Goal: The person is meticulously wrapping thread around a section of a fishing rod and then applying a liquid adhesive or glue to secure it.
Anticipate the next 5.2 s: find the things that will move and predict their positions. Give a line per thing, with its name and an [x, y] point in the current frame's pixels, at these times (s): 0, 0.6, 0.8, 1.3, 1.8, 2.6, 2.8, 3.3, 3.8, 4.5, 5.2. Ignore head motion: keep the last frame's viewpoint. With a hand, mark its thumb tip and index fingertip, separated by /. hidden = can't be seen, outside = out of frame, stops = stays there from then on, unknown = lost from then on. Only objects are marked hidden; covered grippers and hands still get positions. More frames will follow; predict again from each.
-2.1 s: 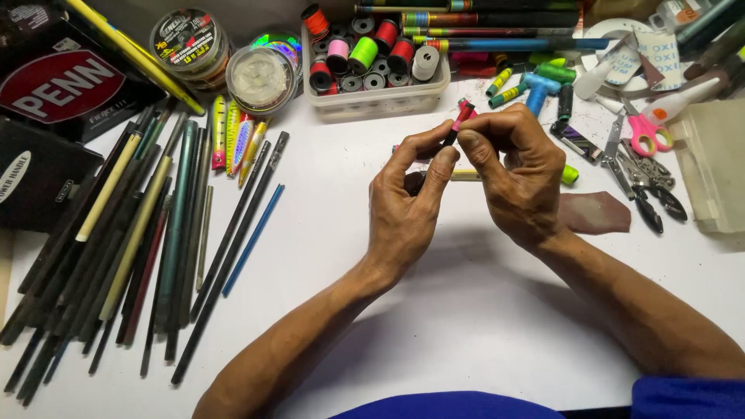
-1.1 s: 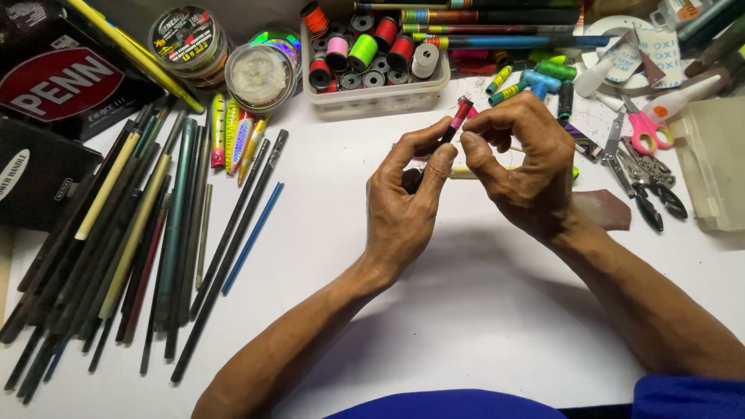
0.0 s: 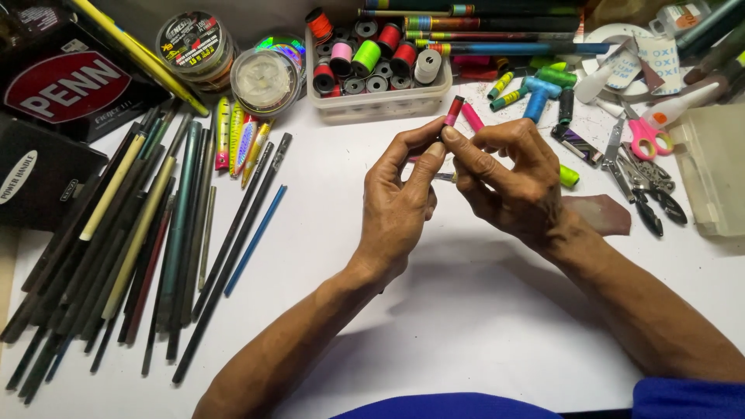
black fishing rod section with pink and red thread wrap: [447, 128] [442, 133] [443, 133] [446, 131] [458, 134] [452, 140] [453, 141] [459, 141] [433, 118] [436, 120] [443, 127]
thin wooden pick: hidden hidden hidden hidden hidden hidden hidden hidden [498, 148] [495, 148] [536, 92]
left hand: [438, 145]/[444, 122] [426, 143]/[443, 121] [432, 143]/[443, 120] [436, 151]/[444, 114] [438, 158]/[457, 123] [439, 157]/[455, 122] [442, 159]/[455, 123] [442, 160]/[458, 127] [429, 134]/[436, 101] [431, 139]/[439, 107] [439, 147]/[446, 117]
right hand: [467, 152]/[443, 129] [456, 167]/[436, 149] [454, 173]/[433, 159] [474, 144]/[472, 138] [465, 149]/[466, 149] [472, 141]/[473, 141] [477, 137]/[475, 138] [484, 126]/[482, 126] [502, 149]/[513, 143] [504, 143]/[515, 147] [542, 81]/[559, 64]

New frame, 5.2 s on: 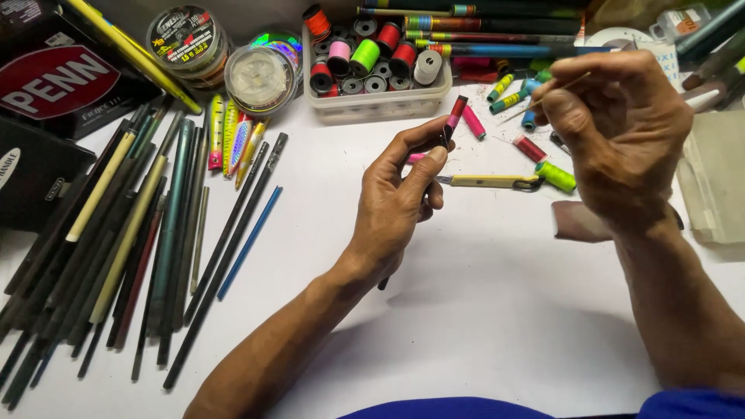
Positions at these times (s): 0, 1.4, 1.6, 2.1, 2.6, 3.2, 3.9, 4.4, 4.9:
black fishing rod section with pink and red thread wrap: [446, 133] [460, 143] [459, 142] [461, 143] [460, 144] [462, 145] [464, 145] [465, 146] [460, 143]
thin wooden pick: [542, 99] [510, 117] [519, 115] [519, 114] [520, 113] [511, 120] [515, 118] [509, 122] [500, 120]
left hand: [441, 153]/[449, 122] [454, 164]/[462, 133] [454, 162]/[462, 131] [455, 165]/[463, 132] [457, 163]/[462, 132] [457, 167]/[463, 134] [458, 166]/[464, 134] [460, 167]/[465, 135] [455, 165]/[459, 131]
right hand: [549, 88]/[566, 71] [521, 103]/[526, 97] [533, 99]/[541, 95] [530, 102]/[537, 94] [533, 101]/[541, 93] [517, 110]/[527, 101] [530, 106]/[537, 97] [517, 110]/[525, 104] [511, 108]/[510, 104]

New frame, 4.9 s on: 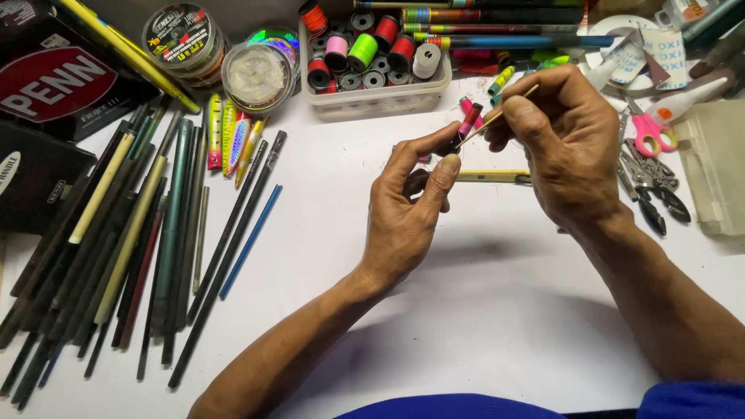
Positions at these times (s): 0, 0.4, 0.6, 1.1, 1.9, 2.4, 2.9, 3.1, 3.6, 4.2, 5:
thin wooden pick: [498, 114] [488, 121] [486, 123] [472, 124] [468, 133] [467, 143] [466, 140] stops
right hand: [510, 101]/[509, 97] [499, 108]/[497, 102] [495, 111]/[490, 106] [462, 148]/[469, 138] [465, 147]/[479, 135] [482, 149]/[485, 149] [472, 138]/[476, 133] [474, 132]/[476, 129] stops

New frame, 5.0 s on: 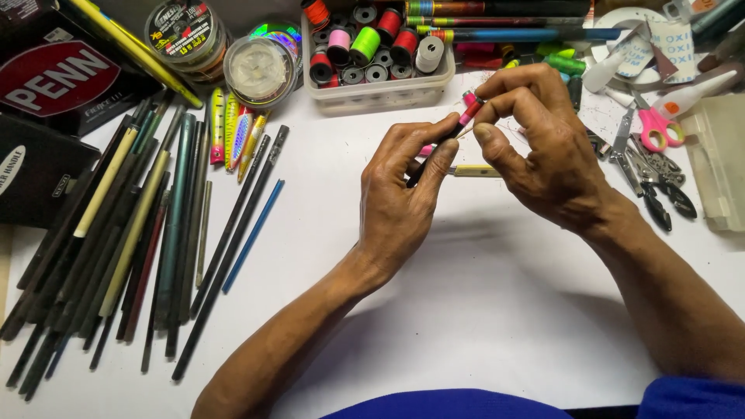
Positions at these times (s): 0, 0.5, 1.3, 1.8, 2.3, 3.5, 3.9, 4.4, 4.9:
thin wooden pick: [471, 128] [476, 130] [474, 132] [474, 132] [475, 133] [475, 133] [472, 133] [480, 126] [487, 121]
right hand: [483, 126]/[484, 123] [487, 129]/[490, 125] [482, 128]/[485, 123] [482, 127]/[485, 126] [481, 133]/[485, 121] [484, 130]/[482, 125] [476, 129]/[476, 120] [474, 134]/[474, 112] [503, 111]/[508, 87]

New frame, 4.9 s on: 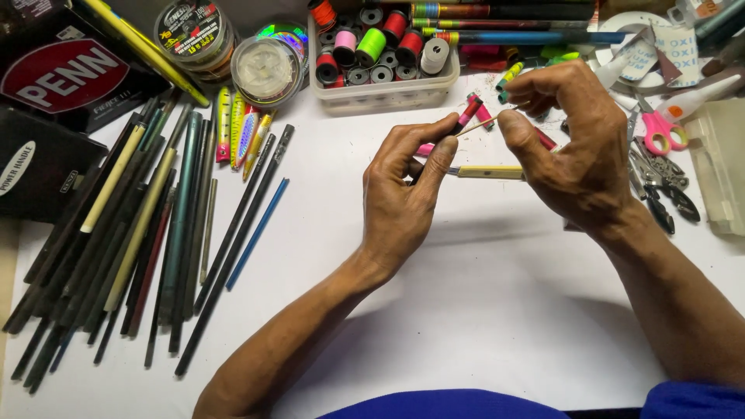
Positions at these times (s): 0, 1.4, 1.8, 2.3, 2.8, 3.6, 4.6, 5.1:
black fishing rod section with pink and red thread wrap: [456, 129] [457, 129] [457, 128] [457, 125] [455, 126] [473, 130] [462, 125] [457, 126]
thin wooden pick: [491, 120] [481, 98] [481, 95] [482, 93] [480, 94] [510, 108] hidden hidden
left hand: [452, 143]/[458, 117] [454, 139]/[464, 117] [450, 137]/[462, 117] [451, 136]/[460, 115] [448, 132]/[458, 112] [468, 147]/[478, 118] [457, 141]/[464, 114] [454, 139]/[461, 112]
right hand: [508, 111]/[513, 87] [478, 146]/[461, 133] [482, 155]/[459, 145] [496, 137]/[476, 132] [495, 152]/[469, 143] [535, 87]/[527, 89] [517, 104]/[512, 106] [478, 140]/[482, 147]

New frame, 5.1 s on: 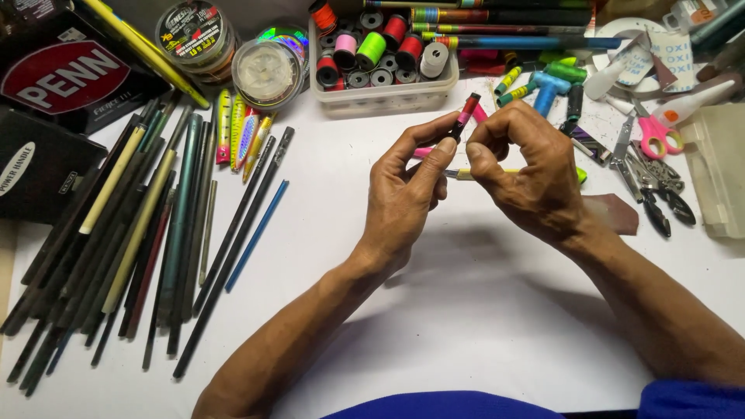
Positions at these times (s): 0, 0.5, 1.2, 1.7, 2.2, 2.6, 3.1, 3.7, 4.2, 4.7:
black fishing rod section with pink and red thread wrap: [456, 130] [460, 132] [457, 137] [462, 140] [459, 141] [461, 144] [462, 146] [455, 162] [447, 161] [448, 158]
left hand: [453, 143]/[460, 116] [457, 148]/[464, 123] [452, 146]/[460, 125] [458, 150]/[467, 130] [456, 151]/[459, 138] [457, 157]/[459, 151] [456, 158]/[475, 104] [455, 150]/[477, 117] [444, 153]/[467, 104] [447, 145]/[468, 101]
right hand: [477, 144]/[481, 150] [464, 147]/[474, 148] [485, 127]/[479, 111] [489, 131]/[485, 139] [503, 120]/[498, 130] [506, 115]/[508, 123] [501, 114]/[503, 128] [491, 123]/[493, 133] [495, 126]/[501, 118] [469, 151]/[467, 138]

